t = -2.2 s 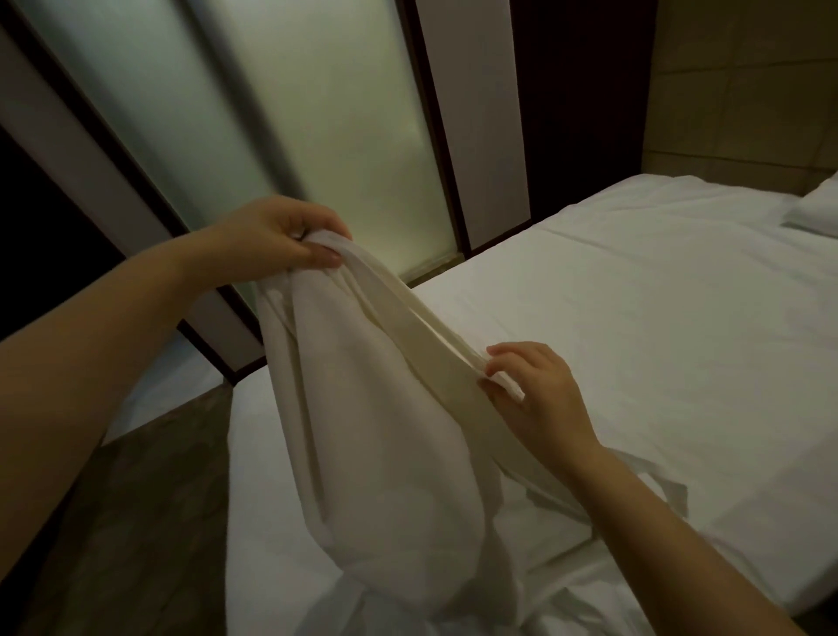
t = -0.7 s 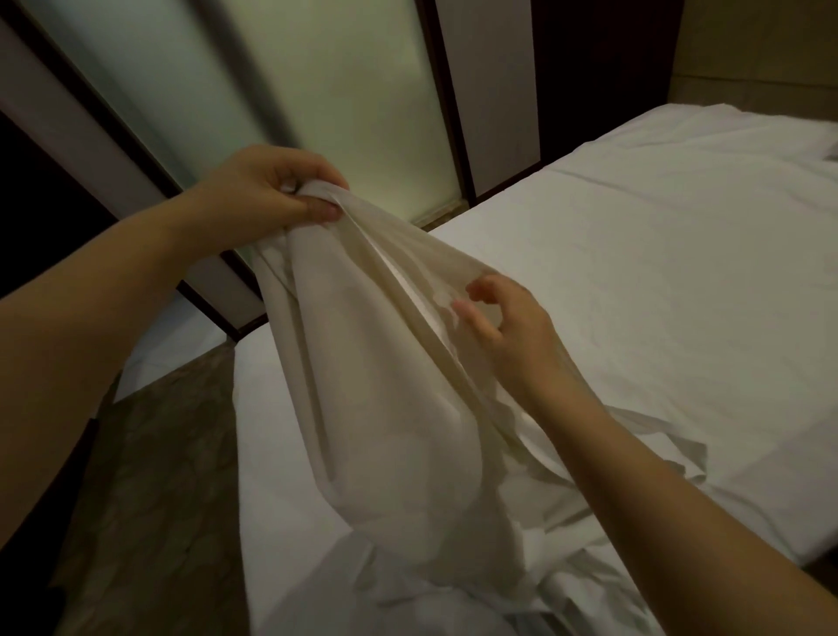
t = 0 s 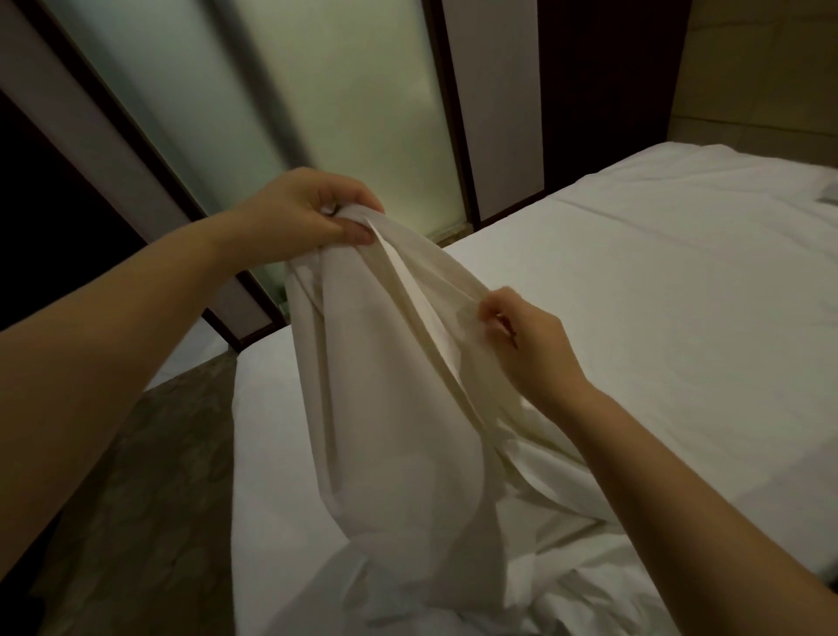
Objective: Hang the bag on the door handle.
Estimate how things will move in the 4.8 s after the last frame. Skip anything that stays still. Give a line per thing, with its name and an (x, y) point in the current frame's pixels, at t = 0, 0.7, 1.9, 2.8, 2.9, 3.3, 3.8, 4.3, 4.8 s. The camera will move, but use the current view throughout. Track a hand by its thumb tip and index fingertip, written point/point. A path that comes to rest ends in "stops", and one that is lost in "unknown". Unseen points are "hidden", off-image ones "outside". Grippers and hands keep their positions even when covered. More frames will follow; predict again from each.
white bed sheet: (422, 452) (418, 447) (440, 392) (427, 441) (428, 443) (435, 436) (431, 435) (405, 437) (401, 432)
left hand: (373, 236)/(395, 228) (376, 237)/(396, 224) (359, 207)/(349, 218) (321, 204)/(315, 206) (321, 204)/(314, 204) (309, 188)/(308, 196) (310, 199)/(306, 200) (317, 203)/(310, 203) (321, 196)/(314, 197)
right hand: (493, 312)/(477, 318) (482, 374)/(476, 359) (505, 259)/(503, 280) (522, 355)/(515, 371) (529, 367)/(522, 377) (581, 334)/(573, 328) (573, 355)/(572, 348) (524, 462)/(505, 428) (436, 354)/(454, 331)

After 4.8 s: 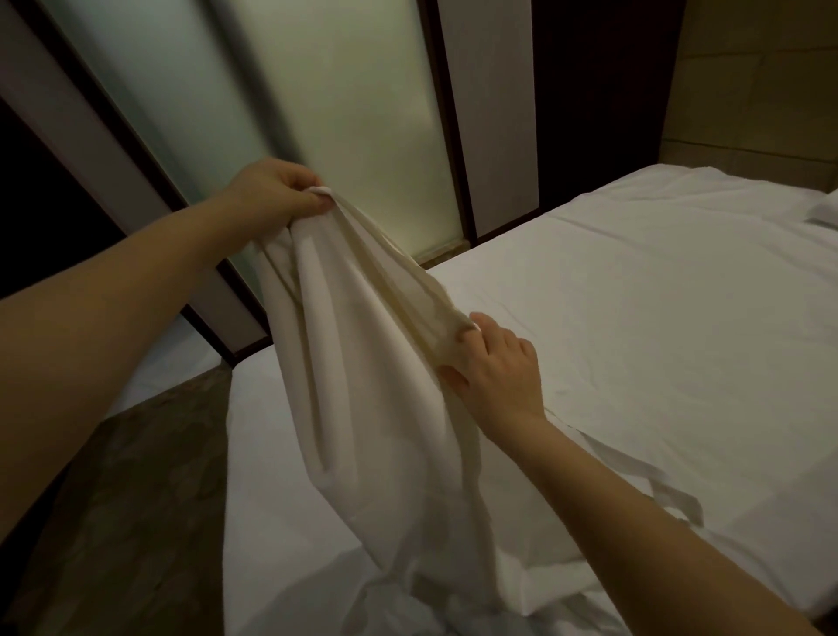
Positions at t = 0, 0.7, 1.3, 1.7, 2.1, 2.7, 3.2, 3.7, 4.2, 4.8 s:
white bed sheet: (412, 443) (413, 433) (414, 433) (417, 430) (411, 427) (412, 427) (418, 419) stops
left hand: (336, 205)/(329, 206) (333, 196)/(333, 201) (344, 193)/(343, 197) (344, 195)/(343, 197) (356, 192)/(353, 194) (349, 189)/(351, 192) (358, 192)/(355, 191) (359, 192)/(356, 190) (352, 191)/(356, 194) (362, 196)/(358, 199)
right hand: (446, 365)/(464, 342) (472, 320)/(468, 326) (473, 312)/(472, 290) (493, 286)/(492, 295) (442, 339)/(453, 340) (462, 325)/(473, 324) (498, 309)/(504, 294) (498, 312)/(498, 314) (486, 325)/(488, 319) (479, 329)/(481, 329)

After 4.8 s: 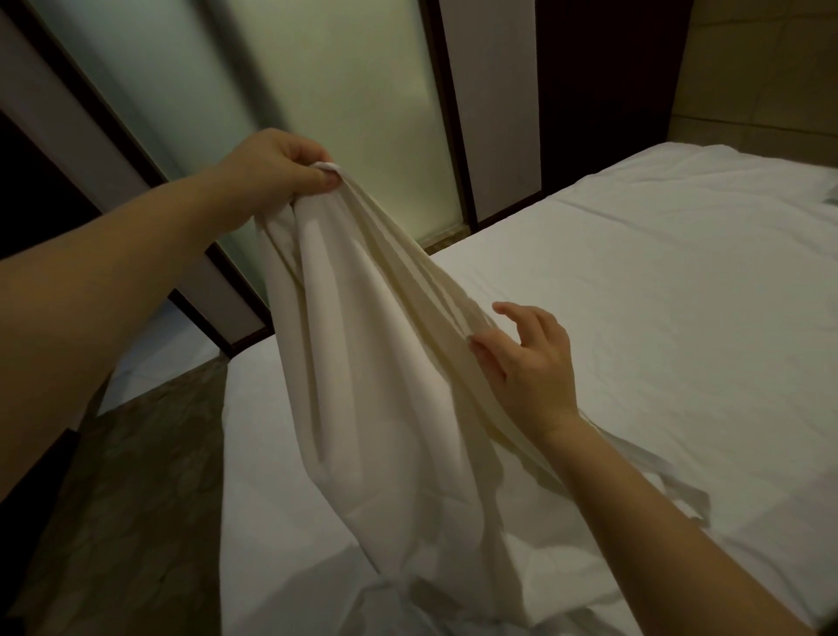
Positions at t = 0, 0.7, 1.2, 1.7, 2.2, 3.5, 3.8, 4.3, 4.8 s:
white bed sheet: (414, 433) (414, 431) (415, 431) (456, 398) (440, 422) (640, 236) (712, 272) outside outside
left hand: (344, 187)/(339, 190) (339, 184)/(343, 186) (342, 182)/(346, 187) (348, 155)/(343, 153) (353, 118)/(363, 114) outside outside outside outside
right hand: (477, 334)/(480, 332) (501, 321)/(494, 312) (486, 331)/(480, 330) (563, 249)/(554, 260) (519, 326)/(531, 323) outside outside outside outside

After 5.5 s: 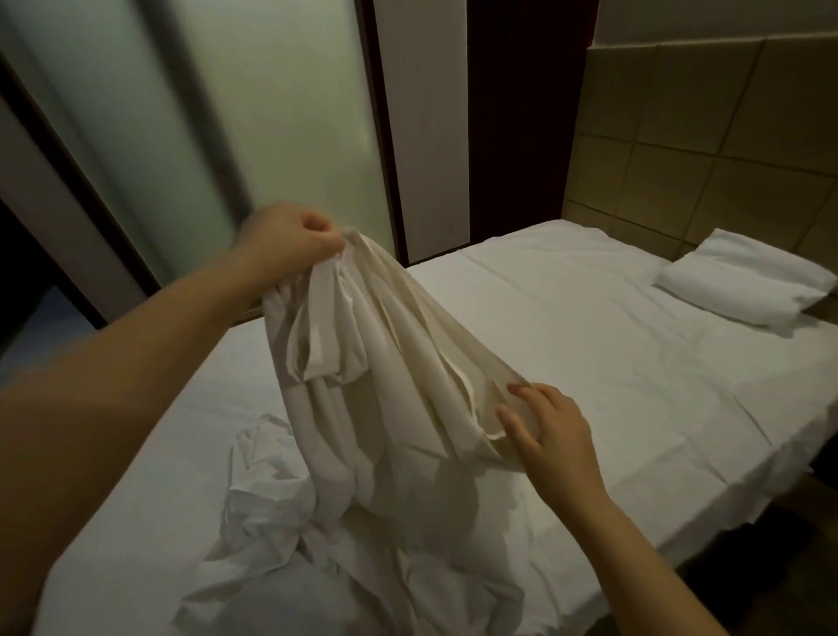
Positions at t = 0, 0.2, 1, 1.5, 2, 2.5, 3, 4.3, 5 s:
white bed sheet: (386, 459) (375, 452) (366, 453) (408, 417) (447, 294) (411, 213) (372, 246) (321, 227) (257, 397)
left hand: (344, 238)/(332, 257) (318, 221)/(305, 243) (328, 248)/(313, 262) (342, 248)/(329, 263) (353, 133)/(346, 156) (264, 30)/(262, 60) (212, 33)/(217, 70) unknown
right hand: (500, 402)/(503, 387) (538, 389)/(533, 388) (516, 405)/(514, 417) (667, 334)/(675, 353) (824, 73)/(828, 57) outside (677, 91)/(685, 88) outside outside

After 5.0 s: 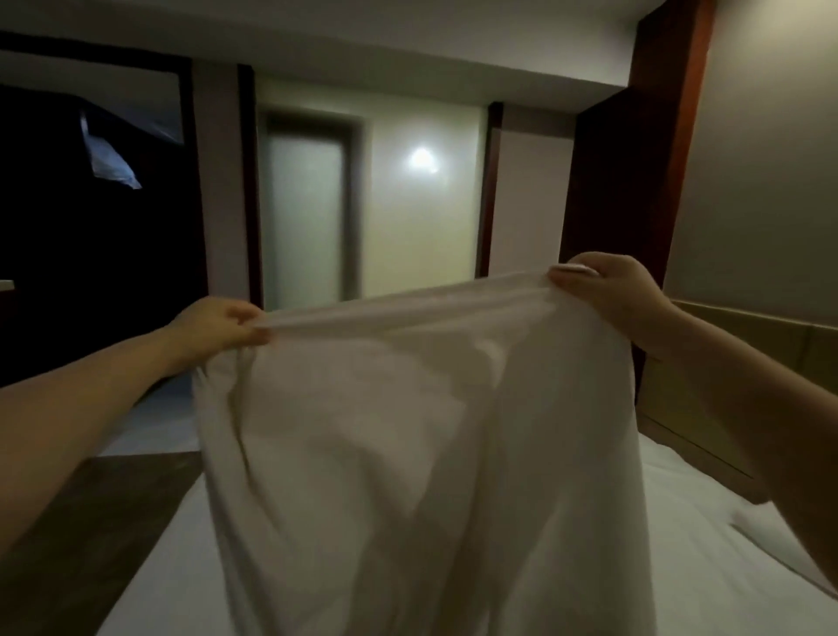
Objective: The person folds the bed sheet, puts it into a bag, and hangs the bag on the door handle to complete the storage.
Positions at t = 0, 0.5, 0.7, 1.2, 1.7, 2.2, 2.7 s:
white bed sheet: (432, 466) (383, 463) (414, 448) (499, 525) (497, 509) (435, 448) (438, 283)
left hand: (284, 335)/(281, 331) (407, 347)/(402, 285) (384, 350)/(408, 343) (419, 409)/(413, 391) (399, 402)/(404, 389) (371, 380)/(381, 372) (404, 183)/(399, 188)
right hand: (546, 272)/(549, 286) (423, 238)/(422, 240) (479, 251)/(482, 257) (625, 386)/(633, 385) (573, 414)/(574, 405) (496, 382)/(508, 378) (507, 175)/(505, 179)

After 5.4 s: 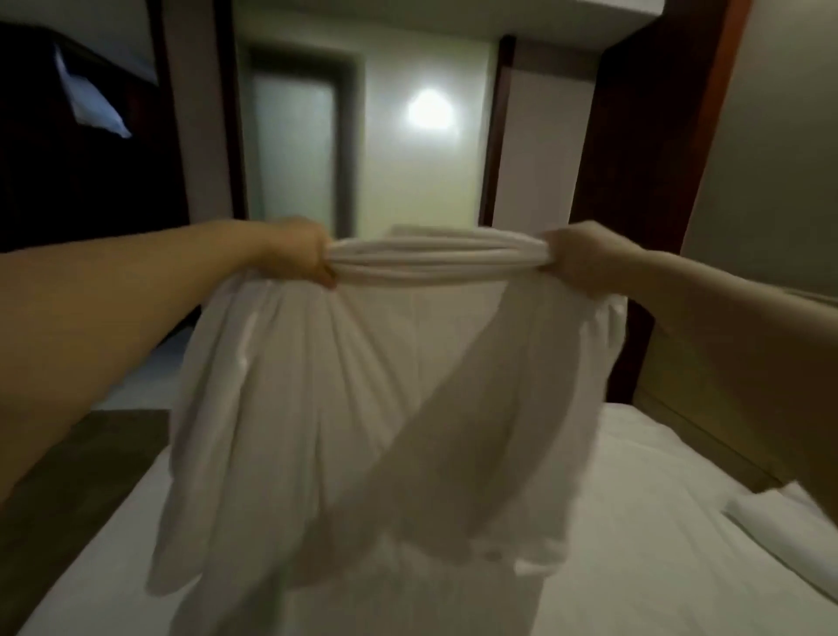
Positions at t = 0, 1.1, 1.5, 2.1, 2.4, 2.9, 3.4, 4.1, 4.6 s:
white bed sheet: (393, 413) (408, 256) (421, 197) (402, 355) (395, 547) outside outside outside outside
left hand: (333, 286)/(327, 275) (355, 125)/(349, 129) unknown
right hand: (551, 257)/(544, 258) (516, 112)/(512, 107) (512, 24)/(511, 20) (524, 255)/(530, 222) (564, 453)/(570, 426) outside outside outside outside

